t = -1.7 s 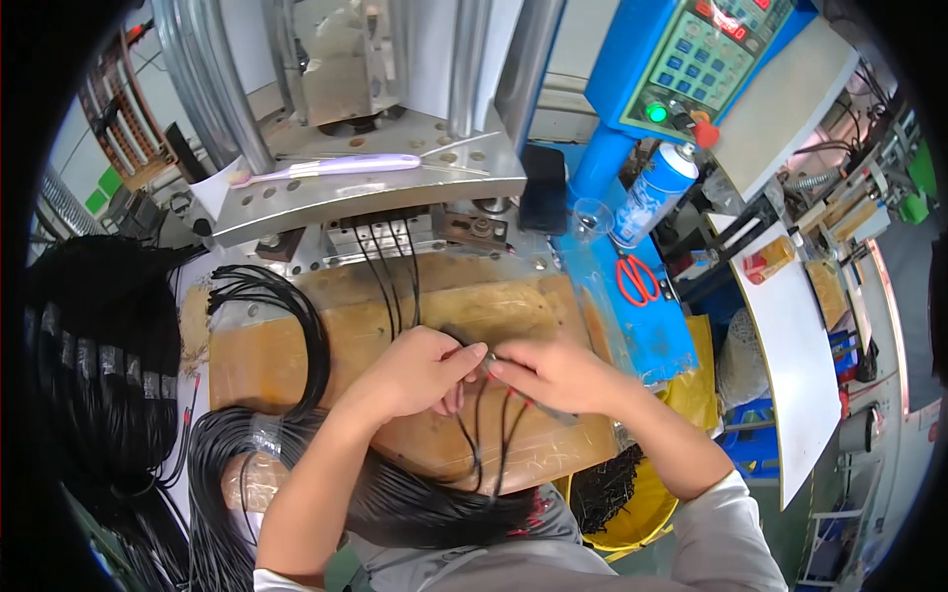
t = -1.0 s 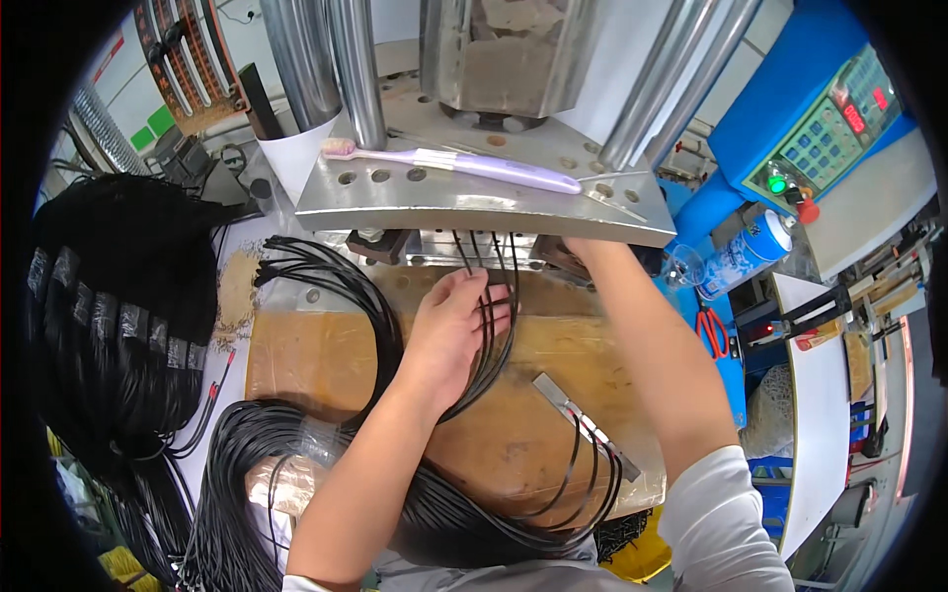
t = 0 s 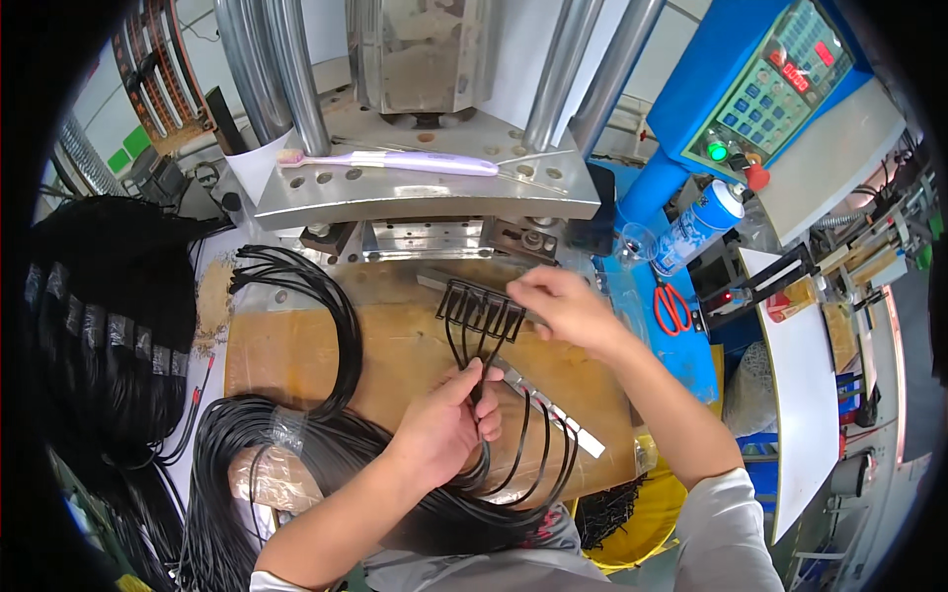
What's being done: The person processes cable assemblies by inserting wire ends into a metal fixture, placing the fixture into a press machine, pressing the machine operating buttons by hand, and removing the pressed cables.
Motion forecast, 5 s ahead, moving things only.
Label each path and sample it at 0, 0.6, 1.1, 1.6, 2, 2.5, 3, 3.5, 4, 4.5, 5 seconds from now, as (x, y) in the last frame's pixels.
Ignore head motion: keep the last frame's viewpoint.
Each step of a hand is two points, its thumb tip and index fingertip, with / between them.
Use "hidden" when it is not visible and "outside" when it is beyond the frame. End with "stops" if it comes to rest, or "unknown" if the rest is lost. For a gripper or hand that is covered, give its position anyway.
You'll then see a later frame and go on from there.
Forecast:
metal fixture bar: (550, 408) (550, 408) (513, 357) hidden hidden hidden hidden hidden hidden hidden hidden
metal fixture bar: (481, 296) (620, 332) (638, 341) stops
set of four black cables: (477, 370) (276, 303) hidden hidden hidden hidden hidden hidden hidden hidden hidden
set of four black cables: (542, 459) (542, 459) (521, 424) (447, 290) (451, 312) (449, 317) (449, 324) (448, 314) (440, 310) stops
left hand: (478, 362)/(501, 377) (252, 294)/(253, 305) (401, 306)/(390, 266) (497, 381)/(477, 325) (489, 292)/(452, 246) (437, 242)/(430, 223) (441, 260)/(432, 225) (433, 253)/(427, 218) (324, 500)/(332, 471) (334, 502)/(346, 470) (294, 501)/(284, 469)
right hand: (512, 291)/(517, 301) (642, 367)/(650, 348) (580, 364)/(570, 356) (507, 181)/(500, 170) (473, 183)/(470, 162) (445, 241)/(447, 223) (444, 246)/(448, 228) (457, 245)/(456, 219) (575, 486)/(548, 455) (578, 479)/(557, 448) (551, 502)/(537, 452)

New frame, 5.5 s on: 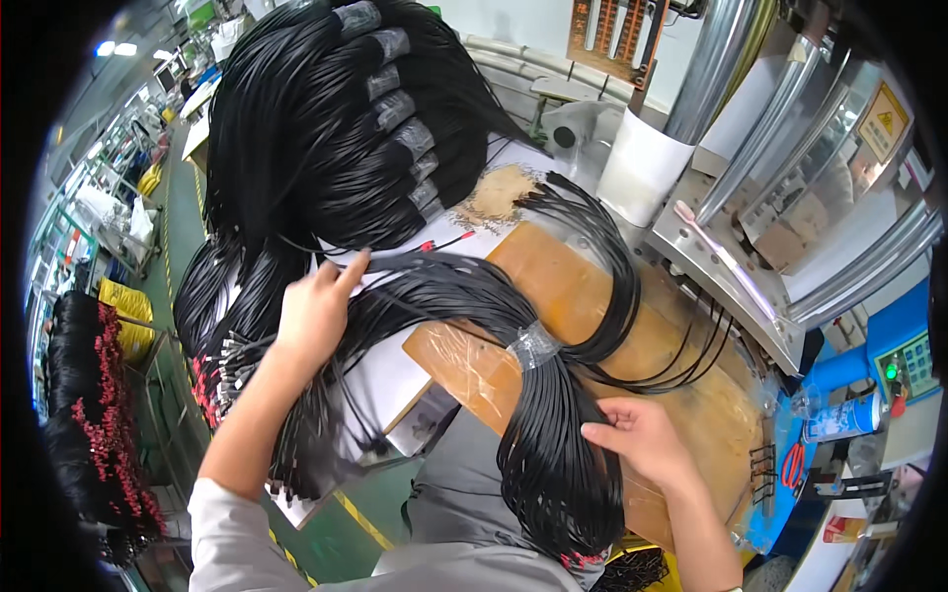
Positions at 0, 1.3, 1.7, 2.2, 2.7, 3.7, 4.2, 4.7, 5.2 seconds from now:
metal fixture bar: (769, 466) (769, 466) (782, 457) (766, 436) (738, 405) (738, 401) (736, 400) (734, 391) (729, 395)
set of four black cables: hidden (717, 511) (750, 414) (717, 407) (717, 423) (711, 429) (711, 432) (701, 440) (696, 444)
left hand: (350, 286)/(369, 256) (651, 525)/(651, 514) (748, 402)/(744, 416) (731, 387)/(723, 400) (725, 407)/(717, 415) (720, 398)/(710, 408) (721, 380)/(713, 395) (719, 393)/(710, 405) (714, 398)/(702, 418)
right hand: (585, 428)/(584, 415) (743, 508)/(758, 491) (795, 478)/(786, 473) (762, 440)/(768, 444) (752, 396)/(744, 372) (747, 399)/(736, 376) (743, 401)/(727, 379) (736, 402)/(727, 383) (729, 403)/(724, 384)

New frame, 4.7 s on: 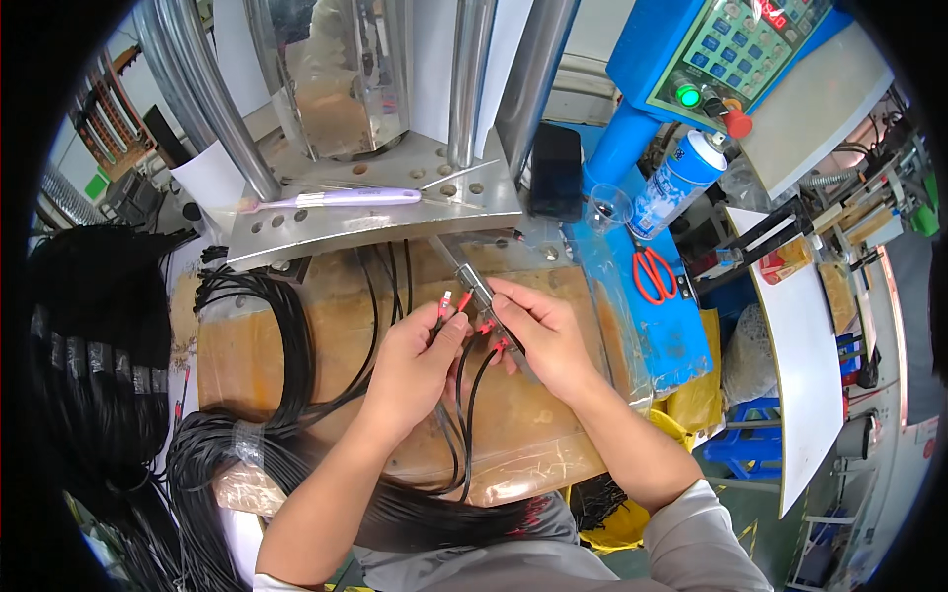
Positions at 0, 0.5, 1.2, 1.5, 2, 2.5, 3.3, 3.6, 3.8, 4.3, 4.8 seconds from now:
metal fixture bar: hidden hidden hidden hidden hidden hidden (442, 262) (461, 292) (587, 296) (608, 309) (608, 309)
metal fixture bar: (481, 297) (482, 305) (474, 305) (478, 319) (515, 395) (515, 395) (515, 395) (515, 395) (515, 395) (502, 370) hidden
set of four black cables: (391, 300) (391, 300) (391, 300) (391, 300) (391, 300) (391, 290) (435, 346) (431, 398) (273, 376) hidden hidden
set of four black cables: (458, 403) (457, 410) (464, 413) (465, 426) (515, 449) (515, 449) (515, 449) (515, 449) (515, 449) (507, 428) (392, 287)
left hand: (465, 316)/(470, 333) (464, 326)/(468, 358) (456, 313)/(459, 329) (466, 324)/(471, 341) (427, 282)/(429, 308) (391, 253)/(394, 252) (441, 329)/(473, 340) (441, 401)/(453, 428) (299, 368)/(300, 362) (304, 306)/(286, 270) (472, 387)/(430, 315)
right hand: (502, 300)/(481, 287) (498, 307)/(481, 289) (478, 332)/(479, 314) (485, 345)/(485, 328) (515, 363)/(513, 350) (486, 135)/(477, 127) (504, 231)/(504, 241) (486, 299)/(509, 314) (606, 301)/(616, 294) (565, 404)/(562, 375) (465, 171)/(460, 160)

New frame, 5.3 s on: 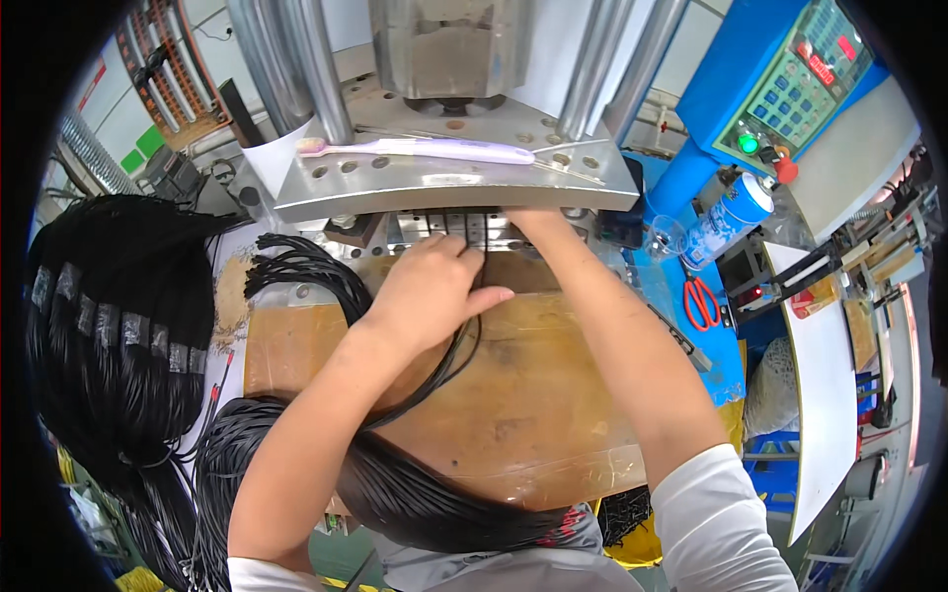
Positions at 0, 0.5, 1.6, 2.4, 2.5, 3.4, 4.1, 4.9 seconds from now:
taped bundle of black cables: (344, 451) (344, 451) (344, 451) (344, 451) (344, 451) (344, 451) (348, 460) (315, 444)
left hand: (505, 296)/(474, 266) (474, 254)/(461, 220) (432, 218)/(433, 192) (463, 252)/(457, 213) (450, 374)/(445, 326) (354, 497)/(367, 470) (406, 388)/(411, 346) (381, 446)/(395, 419)
right hand: (492, 171)/(492, 148) (473, 240)/(470, 214) (484, 220)/(486, 209) (493, 250)/(491, 221) (527, 376)/(520, 330) (607, 480)/(584, 447) (455, 507)/(451, 454) (420, 477)/(438, 467)

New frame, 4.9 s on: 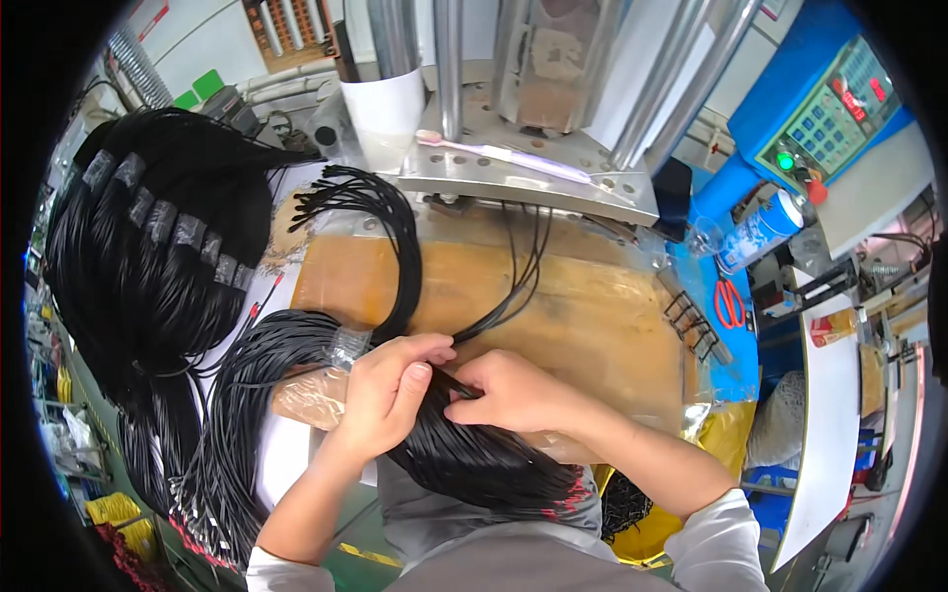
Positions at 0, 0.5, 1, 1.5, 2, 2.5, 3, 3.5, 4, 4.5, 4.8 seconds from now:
metal fixture bar: (696, 315) (696, 315) (700, 314) (670, 289) (608, 283) (602, 285) (614, 286) (597, 286) (603, 287) (603, 295) (594, 294)
set of four black cables: hidden (621, 412) (578, 319) (554, 333) (565, 349) (565, 348) (572, 349) (558, 362) (564, 357) (566, 368) (565, 372)
left hand: (433, 364)/(448, 343) (535, 453)/(536, 438) (626, 278)/(631, 292) (590, 274)/(593, 290) (611, 303)/(604, 318) (595, 293)/(587, 306) (581, 267)/(590, 291) (584, 292)/(580, 305) (568, 251)/(579, 272) (579, 283)/(577, 296) (581, 289)/(577, 303)
right hand: (456, 410)/(474, 406) (690, 397)/(692, 372) (740, 349)/(730, 353) (683, 278)/(665, 291) (626, 274)/(606, 255) (622, 278)/(599, 261) (633, 278)/(608, 264) (610, 287)/(593, 271) (619, 283)/(601, 270) (596, 297)/(600, 294) (589, 306)/(591, 298)

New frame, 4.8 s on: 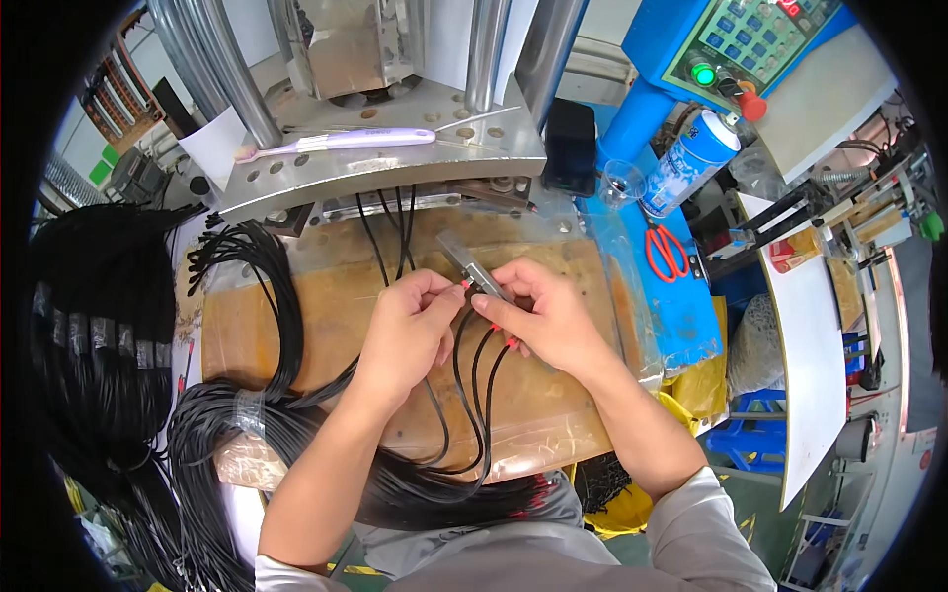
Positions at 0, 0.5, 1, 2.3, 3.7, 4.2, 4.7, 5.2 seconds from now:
metal fixture bar: (487, 287) (496, 297) (516, 364) (516, 364) hidden hidden hidden hidden
set of four black cables: (394, 259) (394, 259) (394, 259) (452, 365) hidden hidden hidden hidden
set of four black cables: (468, 388) (481, 400) (517, 418) (517, 418) (417, 218) (407, 262) stops
left hand: (466, 288)/(467, 304) (486, 303)/(484, 322) (351, 234)/(348, 223) (460, 369)/(474, 398) (460, 272)/(434, 230) (406, 203)/(392, 169) (407, 187)/(400, 176) (404, 181)/(394, 167)
right hand: (482, 304)/(486, 291) (500, 320)/(502, 311) (484, 158)/(484, 146) (492, 270)/(511, 280) (477, 119)/(476, 105) (431, 161)/(428, 145) (399, 172)/(403, 154) (405, 172)/(403, 158)

